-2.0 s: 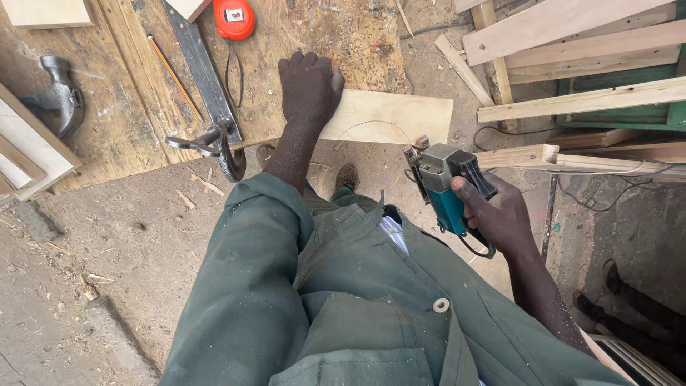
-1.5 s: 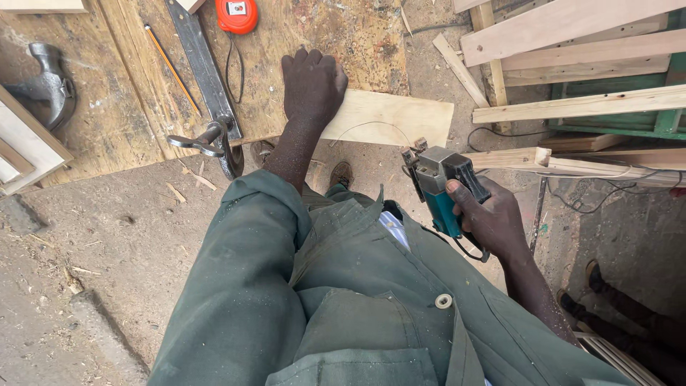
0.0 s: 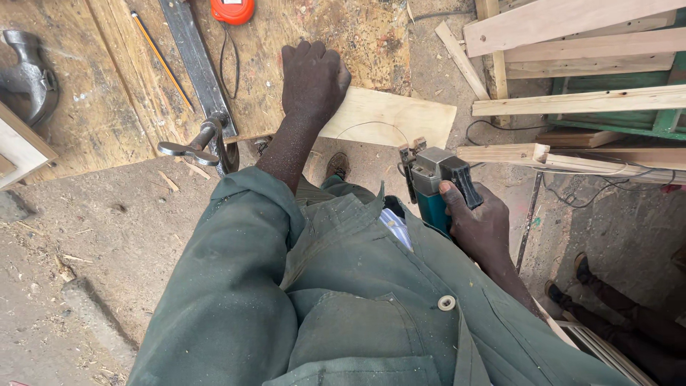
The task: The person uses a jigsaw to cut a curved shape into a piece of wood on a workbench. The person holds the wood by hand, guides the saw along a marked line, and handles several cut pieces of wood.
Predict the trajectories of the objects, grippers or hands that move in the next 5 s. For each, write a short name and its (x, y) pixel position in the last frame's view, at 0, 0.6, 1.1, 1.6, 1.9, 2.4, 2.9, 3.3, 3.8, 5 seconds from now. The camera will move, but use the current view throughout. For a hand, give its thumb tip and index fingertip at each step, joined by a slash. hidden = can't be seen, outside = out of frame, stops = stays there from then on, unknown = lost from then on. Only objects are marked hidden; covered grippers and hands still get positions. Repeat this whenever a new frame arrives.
teal and silver jigsaw: (439, 189) (440, 191) (446, 200) (473, 210) (475, 201) (472, 211) (485, 222) (459, 216) (459, 219) (455, 215)
pale plywood board with a marked curve: (377, 116) (378, 118) (376, 118) (360, 103) (337, 51) stops
left hand: (340, 66)/(330, 69) (342, 66)/(331, 66) (371, 127)/(362, 89) (343, 138)/(343, 83) (332, 111)/(306, 62) (404, 205)/(399, 208) (413, 187)/(417, 189) (416, 161)/(418, 165) (425, 163)/(426, 169) (418, 160)/(418, 165)
right hand: (447, 182)/(450, 206) (447, 192)/(457, 214) (460, 194)/(464, 224) (513, 202)/(494, 221) (527, 193)/(491, 200) (501, 198)/(483, 209) (525, 217)/(495, 226) (526, 224)/(488, 227) (519, 223)/(480, 225) (522, 218)/(479, 222)

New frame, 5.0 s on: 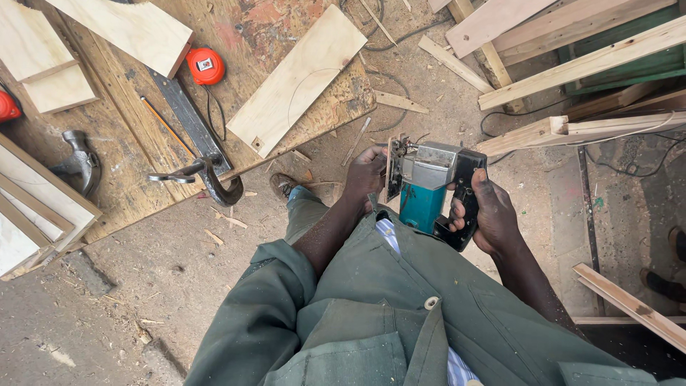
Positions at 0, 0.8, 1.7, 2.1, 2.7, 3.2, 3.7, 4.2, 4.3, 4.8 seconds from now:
teal and silver jigsaw: (431, 188) (428, 185) (429, 178) (452, 165) (437, 172) (419, 178) (407, 170) (398, 170) (396, 169) (392, 164)
pale plywood board with a marked curve: (298, 80) (298, 80) (298, 80) (298, 80) (316, 83) (337, 120) (341, 121) stops
left hand: (389, 149)/(393, 155) (369, 141)/(388, 145) (368, 129)/(396, 136) (348, 142)/(373, 148) (337, 117)/(300, 66) (283, 87)/(262, 93) (288, 77)/(282, 87) (289, 81)/(285, 87) (291, 83)/(285, 86) (294, 87)/(287, 88)
right hand: (480, 169)/(449, 186) (477, 166)/(444, 184) (486, 156)/(446, 175) (526, 142)/(469, 166) (466, 148)/(453, 169) (425, 170)/(440, 191) (411, 166)/(426, 181) (396, 165)/(413, 185) (395, 163)/(407, 186) (393, 158)/(407, 184)

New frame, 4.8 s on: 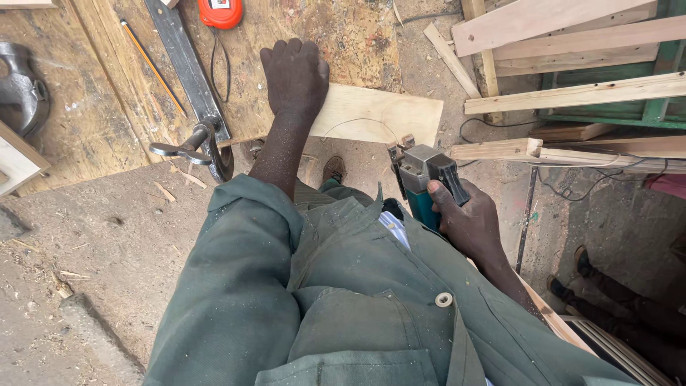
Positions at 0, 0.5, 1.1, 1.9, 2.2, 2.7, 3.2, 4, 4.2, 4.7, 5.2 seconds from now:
teal and silver jigsaw: (428, 183) (424, 177) (421, 173) (416, 171) (415, 172) (411, 168) (406, 162) (398, 156) (397, 155) (390, 150) (385, 146)
pale plywood board with a marked curve: (362, 113) (361, 112) (360, 109) (354, 107) (350, 108) (348, 111) (342, 113) (336, 113) stops
left hand: (320, 61)/(311, 60) (324, 61)/(313, 59) (327, 59)/(316, 54) (322, 44)/(306, 64) (321, 37)/(306, 62) (321, 40)/(309, 55) (314, 35)/(302, 53) (310, 34)/(306, 49) (311, 32)/(305, 49) (313, 37)/(310, 46) (314, 35)/(309, 43)
right hand: (434, 180)/(436, 207) (430, 175)/(435, 201) (426, 175)/(442, 199) (421, 174)/(442, 196) (419, 174)/(436, 192) (414, 173)/(433, 184) (410, 170)/(417, 158) (401, 163)/(411, 155) (400, 162)/(411, 154) (395, 161)/(406, 152) (389, 158)/(405, 152)

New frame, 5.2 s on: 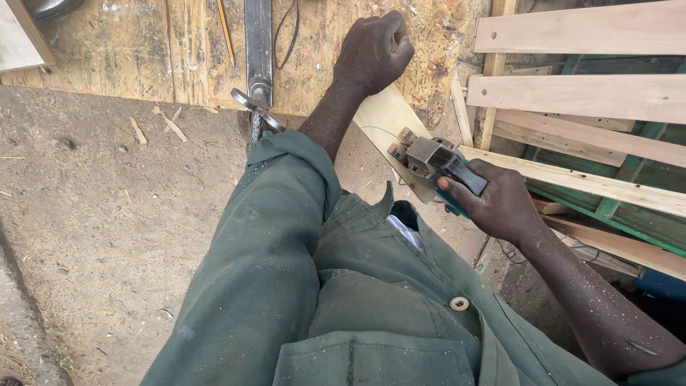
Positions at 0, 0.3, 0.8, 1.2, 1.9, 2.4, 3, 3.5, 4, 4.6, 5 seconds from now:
teal and silver jigsaw: (438, 169) (436, 167) (428, 163) (423, 160) (419, 157) (419, 158) (411, 156) (405, 154) (397, 149) (391, 145) (389, 143)
left hand: (403, 39)/(395, 44) (411, 41)/(396, 45) (413, 35)/(397, 44) (415, 34)/(398, 44) (420, 36)/(399, 45) (414, 38)/(397, 49) stops
right hand: (443, 182)/(453, 181) (440, 181)/(451, 182) (434, 179)/(446, 178) (430, 177)/(447, 180) (424, 175)/(442, 175) (424, 177)/(440, 171) (417, 177)/(435, 171) (411, 177)/(431, 173) (409, 174)/(432, 167) (403, 171)/(413, 151) (402, 169)/(412, 147)

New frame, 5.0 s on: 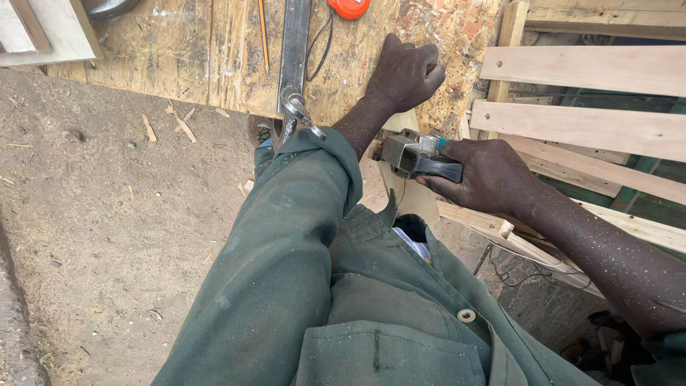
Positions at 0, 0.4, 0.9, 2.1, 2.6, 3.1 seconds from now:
teal and silver jigsaw: (415, 157) (419, 158) (455, 185) (526, 281) (535, 274) (543, 273)
pale plywood board with a marked curve: (404, 136) (402, 135) (407, 139) (497, 29) outside hidden
white-faced rectangular board: hidden hidden hidden outside outside (608, 100)
left hand: (443, 66)/(423, 72) (443, 69)/(424, 75) (449, 89)/(431, 92) (477, 78)/(483, 10) outside (442, 163)/(437, 38)
right hand: (426, 181)/(435, 162) (422, 184)/(443, 166) (475, 214)/(479, 200) (572, 281)/(538, 285) (570, 270)/(545, 281) (578, 264)/(552, 274)

